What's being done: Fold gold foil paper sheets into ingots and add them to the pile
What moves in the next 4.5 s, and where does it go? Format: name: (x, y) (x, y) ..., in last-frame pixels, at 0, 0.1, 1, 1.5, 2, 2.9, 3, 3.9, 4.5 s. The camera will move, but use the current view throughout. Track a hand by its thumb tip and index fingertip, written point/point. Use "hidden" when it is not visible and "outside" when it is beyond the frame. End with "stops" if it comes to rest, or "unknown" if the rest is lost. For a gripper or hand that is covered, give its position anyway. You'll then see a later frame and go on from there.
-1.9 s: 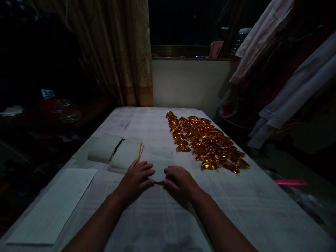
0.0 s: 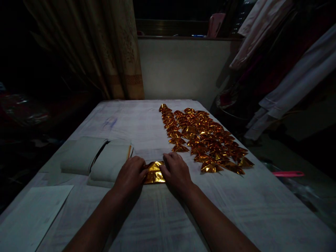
left hand: (146, 169)/(145, 170) (145, 169)/(145, 171) (152, 165)/(152, 165) (156, 168)/(150, 170) (155, 168)/(150, 171) (150, 167)/(152, 161) (152, 169)/(156, 167) (154, 172)/(158, 171) (155, 172)/(158, 171)
right hand: (162, 164)/(161, 157) (161, 166)/(161, 162) (162, 169)/(162, 166) (164, 163)/(164, 153) (166, 162)/(166, 153) (168, 165)/(165, 158) (168, 165)/(164, 158) (159, 184)/(159, 188) (154, 204)/(153, 194)

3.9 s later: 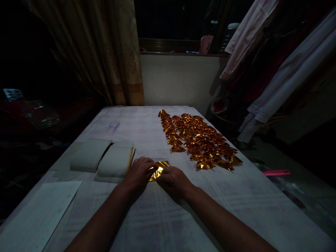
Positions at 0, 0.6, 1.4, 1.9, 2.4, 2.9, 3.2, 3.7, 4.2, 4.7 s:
left hand: (155, 170)/(158, 170) (155, 170)/(158, 170) (153, 178)/(157, 169) (152, 178)/(160, 171) (147, 177)/(153, 170) (155, 184)/(156, 183) (153, 179)/(153, 182) (152, 174)/(150, 176) (153, 174)/(150, 176) (152, 172)/(151, 173)
right hand: (159, 181)/(160, 184) (155, 197)/(154, 188) (169, 195)/(163, 187) (158, 189)/(157, 173) (163, 196)/(163, 176) (166, 186)/(165, 179) (168, 179)/(166, 179) (169, 173)/(169, 175) stops

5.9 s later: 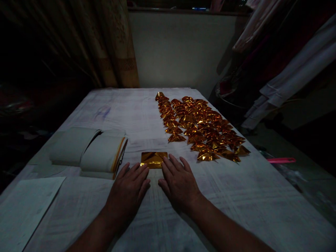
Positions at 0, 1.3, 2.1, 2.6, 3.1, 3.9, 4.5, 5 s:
gold foil paper sheet: (154, 160) (154, 162) (153, 162) (154, 164) (154, 170) (153, 176) (152, 164) (151, 164)
left hand: (148, 180)/(151, 170) (142, 171)/(141, 166) (142, 170)/(140, 154) (140, 171)/(144, 166) (138, 172)/(142, 171) (164, 160)/(163, 159) (154, 194)/(152, 181) (144, 175)/(143, 173)
right hand: (157, 179)/(157, 164) (168, 167)/(164, 157) (167, 167)/(162, 161) (167, 166)/(163, 151) (166, 170)/(163, 169) (167, 165)/(160, 165) (160, 178)/(159, 178) (165, 167)/(165, 169)

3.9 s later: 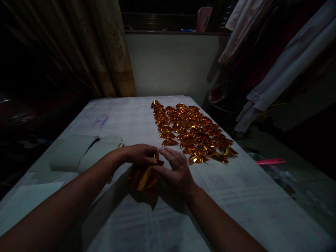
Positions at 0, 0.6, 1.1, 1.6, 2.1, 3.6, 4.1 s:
gold foil paper sheet: (146, 178) (146, 168) (146, 167) (146, 166) (145, 166) (146, 167) (146, 160)
left hand: (157, 163)/(157, 162) (147, 196)/(147, 183) (139, 178)/(138, 176) (141, 181)/(145, 170) (151, 193)/(154, 177) (134, 179)/(138, 175) (132, 156)/(128, 142)
right hand: (159, 167)/(153, 168) (154, 180)/(153, 181) (159, 170)/(159, 172) (158, 167)/(160, 169) (155, 169)/(157, 157) (158, 172)/(154, 163) (155, 152)/(154, 148)

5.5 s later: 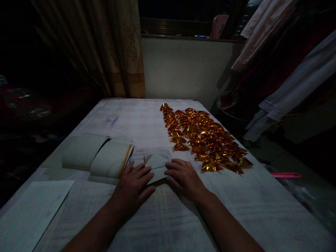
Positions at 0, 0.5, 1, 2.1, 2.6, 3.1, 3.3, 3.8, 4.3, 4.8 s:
left hand: (152, 186)/(155, 175) (148, 173)/(150, 172) (160, 188)/(164, 171) (150, 196)/(150, 176) (148, 182)/(151, 171) (152, 183)/(154, 178) (153, 182)/(152, 180) (150, 178)/(150, 178) (152, 176)/(149, 178) (152, 174)/(148, 177)
right hand: (168, 178)/(163, 175) (166, 166)/(167, 169) (165, 164)/(167, 168) (162, 181)/(164, 164) (163, 178)/(161, 163) (160, 183)/(155, 178) (159, 184)/(154, 177) (160, 179)/(158, 182) (161, 178)/(159, 179) (159, 178)/(156, 179)

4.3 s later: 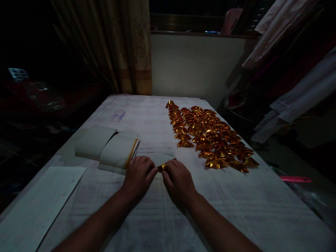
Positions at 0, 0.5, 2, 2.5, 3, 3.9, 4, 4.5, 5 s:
gold foil paper sheet: (161, 165) (160, 167) (160, 166) (170, 166) (168, 166) (165, 169) stops
left hand: (156, 169)/(154, 171) (156, 167)/(153, 170) (150, 166)/(153, 168) (162, 175)/(167, 167) (158, 168)/(162, 162) (161, 182)/(170, 179) (161, 183)/(170, 180) (162, 184)/(170, 180) (163, 185)/(170, 180)
right hand: (166, 171)/(164, 172) (163, 171)/(160, 172) (167, 173)/(165, 175) (182, 165)/(175, 164) (180, 170)/(173, 156) (170, 171)/(170, 171) (170, 171)/(171, 170) (168, 170)/(172, 169) (172, 168)/(173, 169)

